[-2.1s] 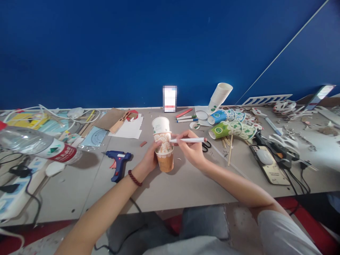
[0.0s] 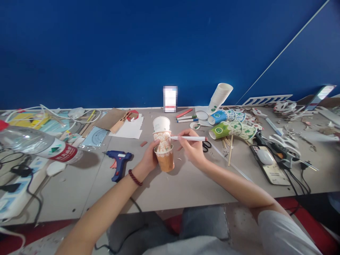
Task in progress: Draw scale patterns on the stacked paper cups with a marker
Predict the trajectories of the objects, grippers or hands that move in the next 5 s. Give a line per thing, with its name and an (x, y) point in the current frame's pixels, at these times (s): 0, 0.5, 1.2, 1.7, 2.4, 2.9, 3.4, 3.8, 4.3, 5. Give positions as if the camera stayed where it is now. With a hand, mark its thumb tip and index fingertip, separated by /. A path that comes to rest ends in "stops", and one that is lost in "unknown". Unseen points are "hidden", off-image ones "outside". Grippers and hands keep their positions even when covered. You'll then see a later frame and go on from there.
right hand: (179, 136)/(180, 138) (185, 132)/(185, 133) (179, 136)/(179, 136) (178, 137)/(178, 136) (178, 136)/(178, 137) (179, 136)/(179, 136) (178, 136)/(179, 138) (180, 135)/(180, 136) (178, 136)/(179, 138) (184, 134)/(184, 135)

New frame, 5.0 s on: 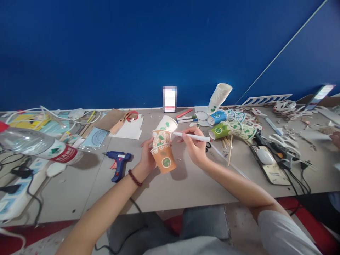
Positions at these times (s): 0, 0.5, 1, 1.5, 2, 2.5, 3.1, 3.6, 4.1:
stacked orange and white paper cups: (163, 145) (159, 146) (164, 145) (170, 154) (163, 148) (161, 141) stops
white marker with red tip: (193, 137) (195, 137) (196, 132) (193, 128) (194, 128) (188, 138) (187, 140) stops
left hand: (155, 138)/(166, 138) (154, 140)/(166, 138) (156, 138)/(164, 138) (166, 149)/(175, 145) (154, 137)/(168, 138) (162, 148)/(159, 137) (167, 149)/(161, 137) (168, 150)/(161, 137) (165, 148)/(160, 137)
right hand: (184, 134)/(183, 135) (186, 134)/(186, 134) (187, 130)/(186, 127) (181, 132)/(179, 129) (183, 131)/(183, 129) (178, 144)/(179, 140) (176, 146)/(177, 143) stops

